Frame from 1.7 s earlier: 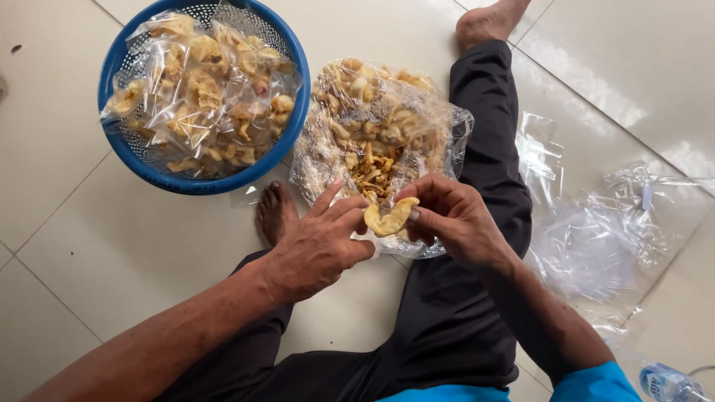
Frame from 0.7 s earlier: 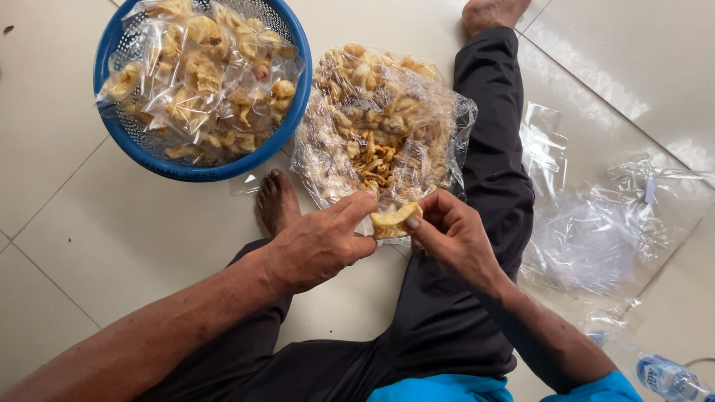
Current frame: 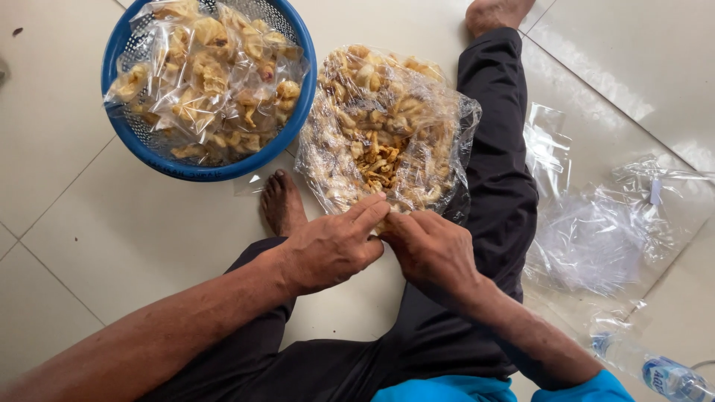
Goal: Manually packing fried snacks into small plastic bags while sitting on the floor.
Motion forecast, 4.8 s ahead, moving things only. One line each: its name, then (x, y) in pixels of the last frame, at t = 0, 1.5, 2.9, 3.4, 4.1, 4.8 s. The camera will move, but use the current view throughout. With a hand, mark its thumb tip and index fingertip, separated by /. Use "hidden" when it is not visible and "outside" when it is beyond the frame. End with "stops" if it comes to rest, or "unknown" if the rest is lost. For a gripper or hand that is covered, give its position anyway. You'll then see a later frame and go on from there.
small clear plastic snack bag: (380, 227) hidden (342, 184) (359, 211) (366, 212) (376, 211)
right hand: (386, 229)/(390, 219) (409, 180)/(408, 161) (399, 180)/(396, 165) (361, 198)/(366, 189) (364, 201)/(374, 193) (395, 203)/(390, 179)

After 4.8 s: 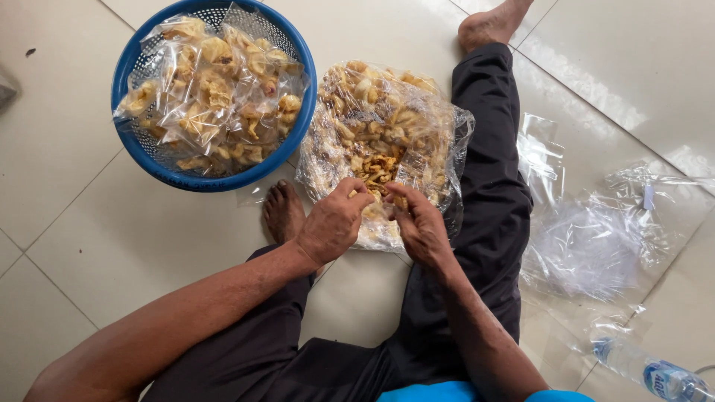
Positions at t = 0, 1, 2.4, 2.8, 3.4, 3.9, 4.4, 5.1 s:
small clear plastic snack bag: (377, 217) (378, 223) (367, 228) (227, 146) (169, 143) (127, 88) (153, 101) (208, 126)
small golden fried snack piece: (398, 202) (382, 209) (373, 215) hidden hidden hidden hidden hidden
left hand: (358, 208)/(374, 204) (369, 212)/(383, 200) (361, 216)/(361, 218) (223, 130)/(201, 137) (139, 108)/(136, 111) (164, 134)/(161, 121) (243, 107)/(251, 80) (408, 247)/(435, 220)
right hand: (395, 208)/(389, 185) (385, 216)/(388, 203) (386, 220)/(389, 205) (423, 197)/(428, 183) (428, 199)/(431, 187) (432, 204)/(435, 190) (542, 180)/(575, 177) (533, 169)/(548, 177)

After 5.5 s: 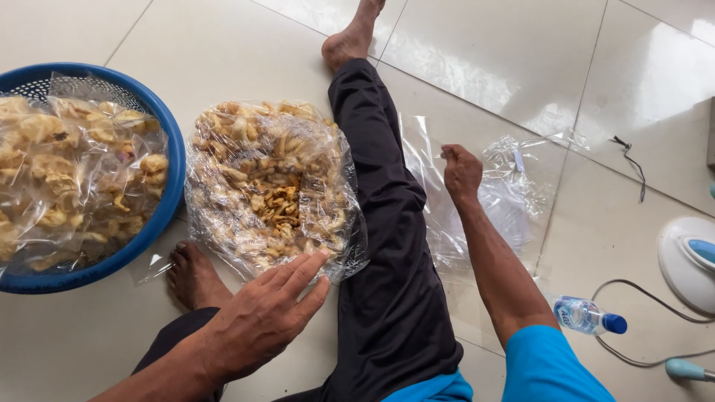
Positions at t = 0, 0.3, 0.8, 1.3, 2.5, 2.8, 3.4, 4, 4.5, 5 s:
small clear plastic snack bag: hidden hidden hidden (443, 172) (336, 280) (332, 271) (297, 258) (286, 261) (275, 251) (294, 262)
left hand: (306, 311)/(322, 279) (306, 309)/(319, 285) (298, 319)/(307, 303) (303, 324)/(313, 308) (318, 299)/(289, 225) (304, 293)/(307, 294) (264, 260)/(273, 261) (271, 257)/(280, 242) (219, 232)/(229, 225) (287, 272)/(271, 252)
right hand: (450, 149)/(445, 147) (444, 153)/(453, 149) (436, 160)/(440, 166) (441, 158)/(457, 154) (373, 253)/(360, 246) (361, 250)/(355, 242) (332, 239)/(357, 199) (292, 218)/(289, 239) (306, 235)/(307, 245) (296, 239)/(313, 261)

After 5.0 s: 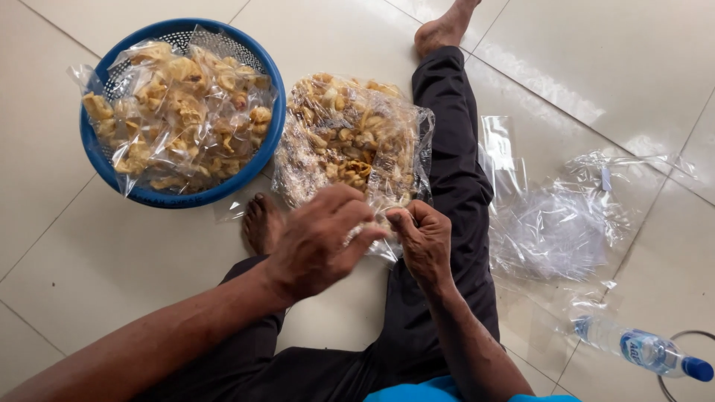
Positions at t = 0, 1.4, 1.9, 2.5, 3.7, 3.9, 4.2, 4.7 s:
small clear plastic snack bag: (380, 232) (387, 246) (372, 242) (370, 235) (364, 235) stops
left hand: (382, 233)/(371, 213) (383, 249)/(383, 245) (369, 231)/(370, 244) (368, 228)/(366, 232) (352, 251)/(350, 249) (352, 253)/(352, 251) (352, 256)/(349, 247) (347, 247)/(342, 249)
right hand: (387, 211)/(396, 235) (390, 238)/(394, 243) (378, 245)/(375, 245) (370, 236)/(374, 235) (365, 251)/(362, 246) (368, 245)/(365, 241) (370, 246)/(367, 243) (373, 202)/(369, 207)

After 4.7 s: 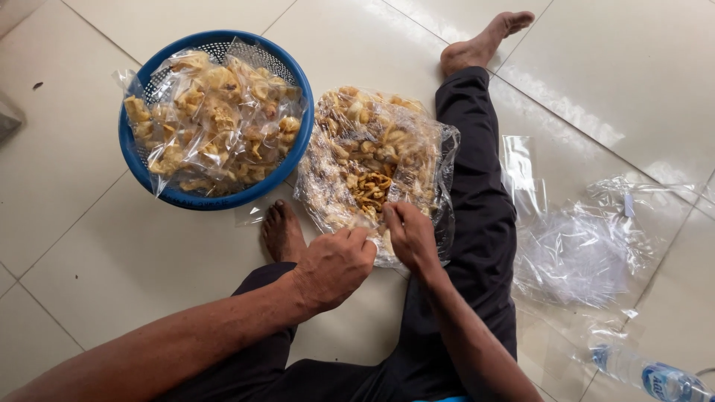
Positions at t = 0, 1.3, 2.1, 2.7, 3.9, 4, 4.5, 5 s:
small clear plastic snack bag: (377, 239) (375, 235) (363, 223) (363, 234) (377, 239) (376, 242) (377, 240) (380, 234)
handful of golden fried snack pieces: hidden hidden (395, 203) (381, 231) (392, 242) (395, 244) (394, 245) (405, 234)
left hand: (359, 253)/(354, 255) (360, 244)/(358, 249) (358, 231)/(358, 216) (356, 227)/(358, 215) (358, 241)/(384, 228) (358, 242)/(387, 229) (365, 246)/(389, 223) (362, 242)/(381, 211)
right hand: (386, 209)/(382, 213) (341, 171)/(340, 161) (397, 202)/(393, 194) (373, 237)/(379, 223) (375, 243)/(379, 228) (375, 243)/(379, 231) (369, 242)/(385, 222) (401, 234)/(400, 211)

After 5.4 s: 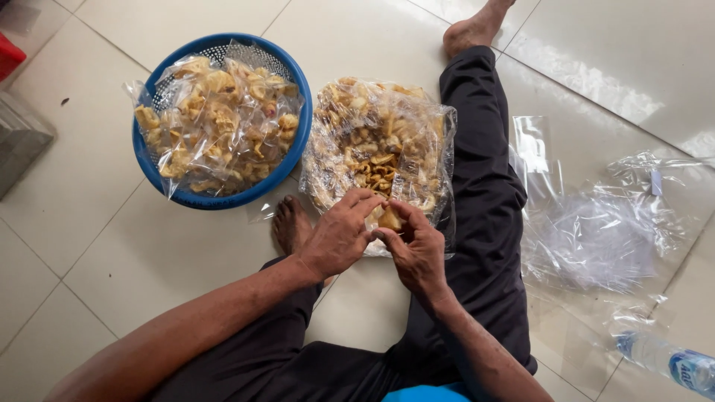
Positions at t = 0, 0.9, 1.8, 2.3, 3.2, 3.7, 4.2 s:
small clear plastic snack bag: (375, 222) (378, 226) (381, 198) (379, 223) (334, 156) (324, 158) (325, 176)
handful of golden fried snack pieces: (390, 220) (387, 226) (375, 190) (365, 179) (342, 153) (333, 154) (329, 177)
left hand: (374, 233)/(385, 199) (378, 222)/(386, 215) (370, 225)/(402, 218) (365, 220)/(382, 214) (315, 162)/(319, 143) (302, 169)/(303, 149) (310, 186)/(317, 166)
right hand: (376, 229)/(392, 201) (383, 236)/(392, 216) (382, 221)/(402, 200) (377, 214)/(386, 209) (419, 220)/(420, 213) (367, 178)/(368, 166) (379, 179)/(379, 160)

